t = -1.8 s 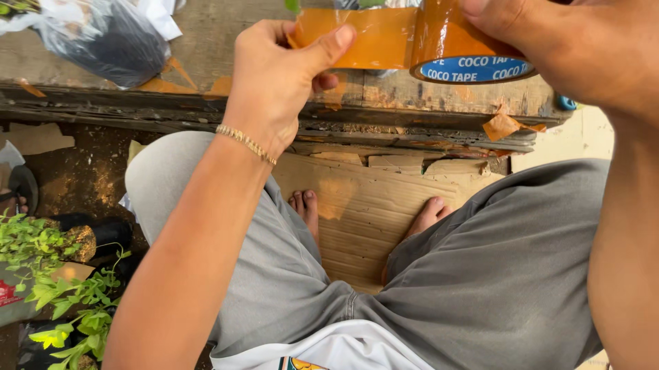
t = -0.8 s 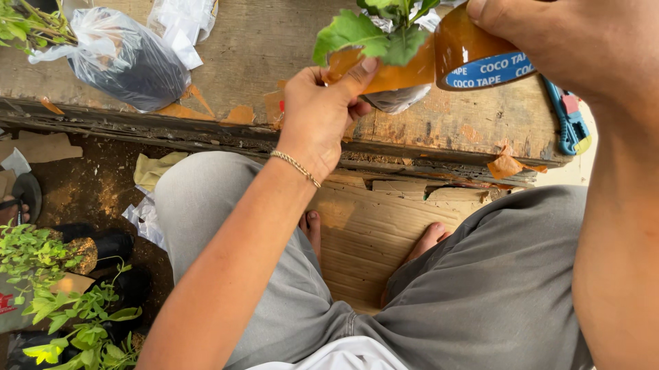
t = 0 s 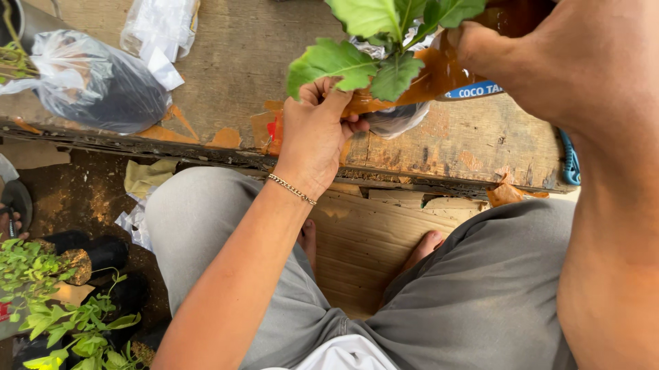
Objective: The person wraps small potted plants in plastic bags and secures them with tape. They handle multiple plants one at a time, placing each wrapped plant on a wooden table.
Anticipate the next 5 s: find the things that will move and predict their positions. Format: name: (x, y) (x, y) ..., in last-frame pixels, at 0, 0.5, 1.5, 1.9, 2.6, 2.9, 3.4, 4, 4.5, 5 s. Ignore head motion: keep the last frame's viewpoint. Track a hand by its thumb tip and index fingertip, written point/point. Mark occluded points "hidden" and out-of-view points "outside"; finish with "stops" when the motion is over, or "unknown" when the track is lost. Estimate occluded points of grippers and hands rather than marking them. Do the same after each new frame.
roll of brown packing tape: (479, 64) (474, 64) (379, 154) (384, 184) (393, 186) (393, 185) (397, 184) (395, 183) (389, 183) (387, 181)
broad-leaved seedling in a plastic bag: (391, 80) (391, 80) (411, 61) (412, 67) (402, 64) stops
blue utility knife: (569, 156) (569, 156) (569, 156) (569, 156) (559, 90) (562, 96) (490, 142) (465, 142) (506, 124) (564, 134)
left hand: (346, 77)/(344, 91) (317, 106)/(310, 104) (415, 87)/(397, 84) (421, 103)/(397, 68) (394, 151)/(388, 135) (397, 154)/(401, 132) (410, 176)/(406, 137) (407, 168)/(405, 136) (401, 164)/(401, 133) (399, 167)/(399, 135)
right hand: (473, 36)/(499, 29) (469, 29)/(464, 16) (363, 178)/(367, 159) (381, 167)/(373, 175) (514, 116)/(540, 106) (556, 125)/(583, 98) (511, 160)/(479, 128) (460, 161)/(447, 122) (508, 117)/(508, 68) (366, 103)/outside

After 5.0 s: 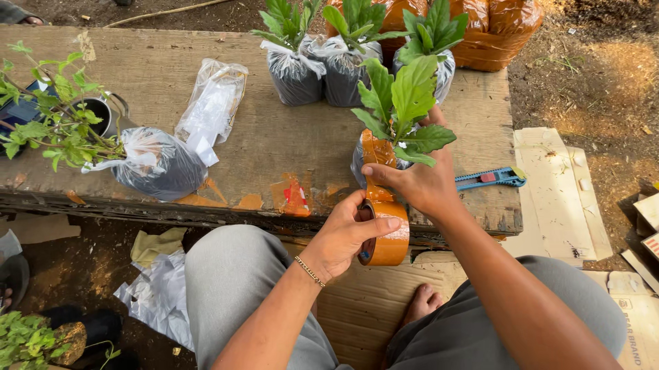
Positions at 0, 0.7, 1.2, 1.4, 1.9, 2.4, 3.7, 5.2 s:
roll of brown packing tape: (384, 234) (369, 250) (349, 214) (361, 210) (408, 222) (396, 254) (487, 158) (465, 162)
broad-leaved seedling in a plastic bag: (388, 147) (405, 137) (408, 147) (402, 150) stops
left hand: (393, 221)/(390, 198) (385, 246)/(384, 222) (354, 205)/(340, 183) (364, 207)/(348, 180) (374, 203)/(379, 198) (381, 223)/(387, 222) (362, 146)/(367, 153) (355, 160)/(342, 157)
right hand: (364, 175)/(409, 101) (374, 162)/(466, 106) (382, 188)/(476, 139) (402, 210)/(451, 160) (434, 262)/(430, 211) (424, 280)/(425, 258) (485, 134)/(494, 136) (465, 140)/(474, 143)

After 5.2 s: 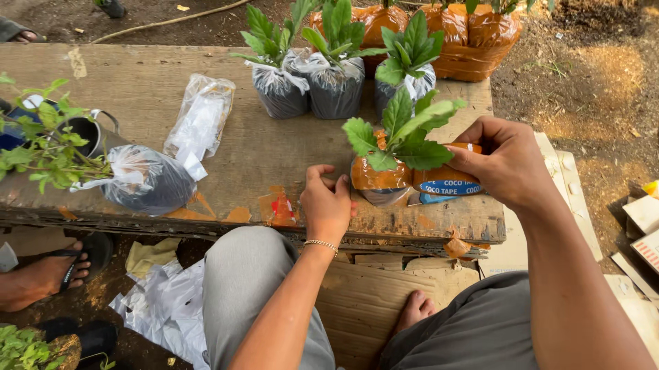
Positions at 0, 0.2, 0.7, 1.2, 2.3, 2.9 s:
roll of brown packing tape: (449, 173) (447, 170) (392, 194) (379, 195) (381, 238) (386, 247)
broad-leaved seedling in a plastic bag: (384, 162) (384, 162) (381, 142) (398, 143) (393, 163) (393, 163)
blue utility knife: (438, 197) (438, 197) (438, 197) (438, 197) (438, 197) (497, 205)
left hand: (342, 171)/(330, 168) (349, 178)/(338, 154) (370, 146)/(383, 121) (405, 160)/(408, 143) (375, 187)/(344, 149) (382, 221)/(386, 214)
right hand: (447, 152)/(457, 154) (444, 150)/(454, 154) (398, 197)/(394, 200) (368, 220)/(375, 213) (417, 188)/(427, 200) (480, 199)/(473, 192)

